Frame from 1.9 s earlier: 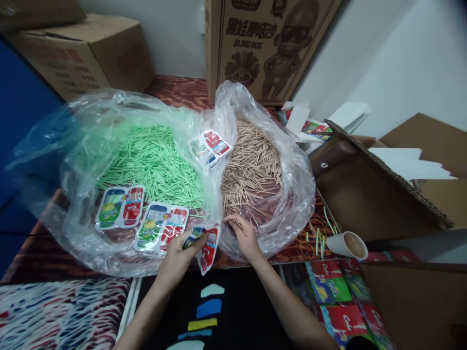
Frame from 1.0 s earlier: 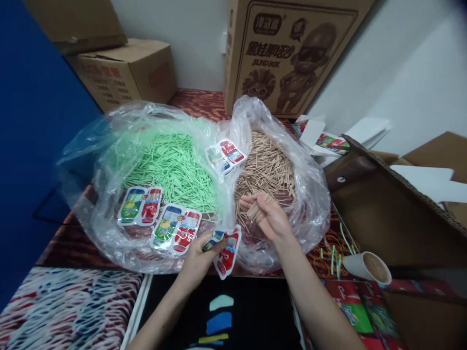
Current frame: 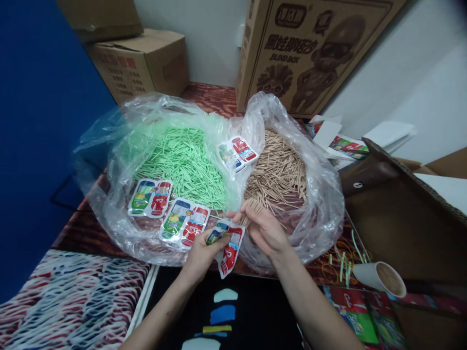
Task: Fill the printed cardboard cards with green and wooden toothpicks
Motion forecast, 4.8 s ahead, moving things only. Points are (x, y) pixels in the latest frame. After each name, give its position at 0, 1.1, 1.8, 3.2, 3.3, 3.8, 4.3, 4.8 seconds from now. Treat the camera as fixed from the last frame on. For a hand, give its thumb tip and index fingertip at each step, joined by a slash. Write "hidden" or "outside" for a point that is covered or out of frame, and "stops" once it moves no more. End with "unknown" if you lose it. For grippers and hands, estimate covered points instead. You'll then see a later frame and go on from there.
red and green printed packet: (227, 243) (150, 213) (145, 192) stops
red and green printed packet: (185, 223) (185, 223) (185, 219) (196, 250) (194, 250) (202, 246) (200, 254) (200, 255)
bunch of green toothpicks: hidden hidden hidden hidden hidden hidden (220, 195) (215, 209)
left hand: (230, 238)/(227, 238) (146, 203)/(145, 203) (180, 215)/(175, 210) (189, 229)/(187, 236) (187, 230)/(186, 237) (189, 231)/(190, 240) (192, 236)/(188, 247) (192, 236)/(187, 248)
right hand: (246, 208)/(244, 213) (212, 222)/(206, 214) (220, 192)/(220, 194) (199, 222)/(203, 231) (200, 221)/(206, 231) (217, 200)/(221, 199) (215, 190)/(219, 195) (207, 200)/(208, 201)

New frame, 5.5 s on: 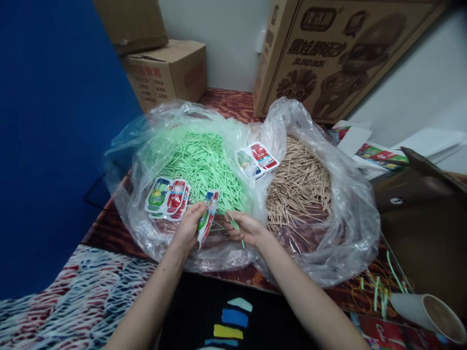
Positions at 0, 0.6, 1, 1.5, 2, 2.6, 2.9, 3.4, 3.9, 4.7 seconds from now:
red and green printed packet: (207, 217) (200, 209) (183, 237) (178, 237) (179, 237) (179, 238) (179, 238) (181, 236) (201, 244) (236, 257)
bunch of green toothpicks: (236, 226) (237, 223) (225, 220) (210, 223) (215, 215) (228, 218) (222, 227) (223, 231) (223, 230) (239, 214)
left hand: (210, 205)/(211, 209) (204, 200)/(205, 201) (186, 221)/(189, 222) (181, 224)/(184, 223) (183, 223)/(185, 223) (181, 225)/(186, 223) (182, 224)/(186, 223) (177, 220)/(176, 220) (184, 237)/(184, 235) (221, 238)/(225, 240)
right hand: (224, 211)/(227, 220) (228, 214)/(231, 219) (223, 225)/(219, 228) (214, 228)/(212, 226) (212, 222)/(213, 226) (219, 212)/(221, 215) (215, 229)/(213, 231) (218, 232)/(212, 235) (217, 232)/(212, 234) (237, 209)/(237, 209)

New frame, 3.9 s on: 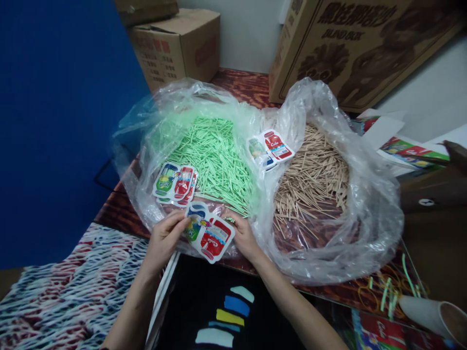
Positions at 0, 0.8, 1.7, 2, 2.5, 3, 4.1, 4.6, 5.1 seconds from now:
red and green printed packet: (207, 231) (243, 247) (243, 256) (249, 240) (252, 245) (253, 247) (247, 247) (248, 246) (287, 230)
bunch of green toothpicks: (230, 220) (249, 205) hidden hidden hidden hidden hidden hidden hidden
bunch of wooden toothpicks: hidden hidden hidden hidden hidden hidden (317, 196) (301, 216) (302, 213)
left hand: (191, 223)/(190, 222) (228, 227)/(232, 230) (239, 261)/(243, 246) (245, 239)/(246, 240) (259, 240)/(251, 245) (259, 241)/(255, 241) (254, 243)/(249, 243) (256, 241)/(251, 241) (291, 228)/(292, 222)
right hand: (224, 221)/(219, 223) (248, 199)/(247, 199) (250, 238)/(243, 233) (262, 231)/(267, 246) (304, 207)/(296, 211) (308, 199)/(302, 197) (311, 191)/(307, 189) (293, 214)/(290, 215) (283, 226)/(282, 229)

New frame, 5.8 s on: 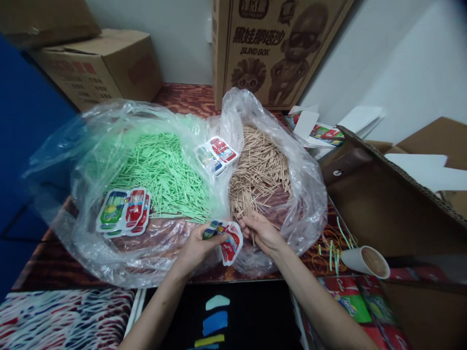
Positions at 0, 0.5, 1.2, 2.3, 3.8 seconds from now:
red and green printed packet: (225, 239) (236, 240) (223, 225) (195, 243) (196, 237)
bunch of wooden toothpicks: (248, 218) (243, 212) hidden (248, 229) (249, 234)
left hand: (229, 236)/(230, 228) (239, 236)/(240, 230) (228, 226)/(229, 207) (204, 239)/(202, 233) (200, 234)/(198, 229)
right hand: (242, 218)/(240, 219) (237, 222)/(236, 218) (234, 229)/(235, 233) (246, 230)/(249, 212) (243, 231)/(239, 233)

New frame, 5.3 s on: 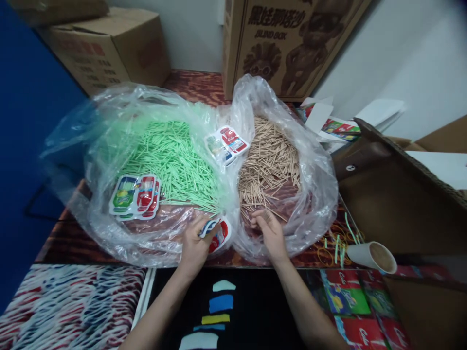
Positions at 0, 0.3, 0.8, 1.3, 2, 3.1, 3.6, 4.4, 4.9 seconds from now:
red and green printed packet: (215, 232) (217, 227) (215, 232) (218, 231) (222, 233) (185, 229) (122, 199) (131, 211) (156, 215)
small stack of printed packets: (137, 200) (137, 200) (137, 200) (137, 200) (137, 200) (137, 200) (135, 202) (132, 206) (156, 207)
bunch of wooden toothpicks: (258, 218) (240, 213) hidden hidden (234, 204) hidden hidden hidden hidden
left hand: (220, 224)/(215, 236) (217, 220)/(218, 226) (215, 231)/(214, 226) (224, 227)/(222, 226) (227, 231)/(224, 225) (184, 223)/(184, 225) (116, 196)/(121, 194) (132, 204)/(129, 194) (156, 220)/(149, 208)
right hand: (255, 216)/(253, 217) (233, 220)/(232, 218) (224, 224)/(227, 221) (237, 211)/(236, 213) (230, 198)/(228, 214) (195, 218)/(196, 229) (153, 186)/(157, 183) (145, 198)/(149, 195) (183, 198)/(171, 199)

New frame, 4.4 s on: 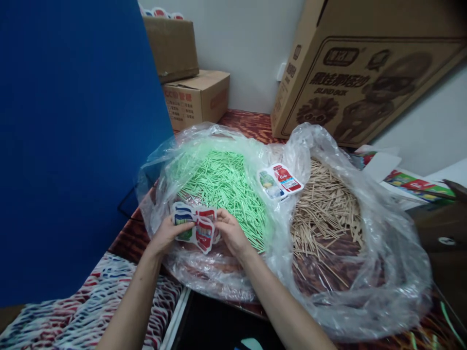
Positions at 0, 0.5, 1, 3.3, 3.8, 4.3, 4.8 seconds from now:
red and green printed packet: (195, 227) (214, 238) (217, 247) hidden hidden hidden hidden
small stack of printed packets: (196, 223) (215, 229) (217, 244) hidden hidden hidden hidden
stack of empty printed packets: (279, 182) (279, 182) (279, 182) (279, 182) (279, 182) (280, 184) (301, 269)
left hand: (196, 221)/(191, 210) (214, 243)/(207, 229) (216, 248)/(215, 244) unknown
right hand: (212, 220)/(213, 217) (243, 228)/(227, 225) (233, 250)/(230, 235) (235, 268)/(227, 274) (304, 184)/(302, 182) (292, 180)/(297, 178) (317, 234)/(316, 227)

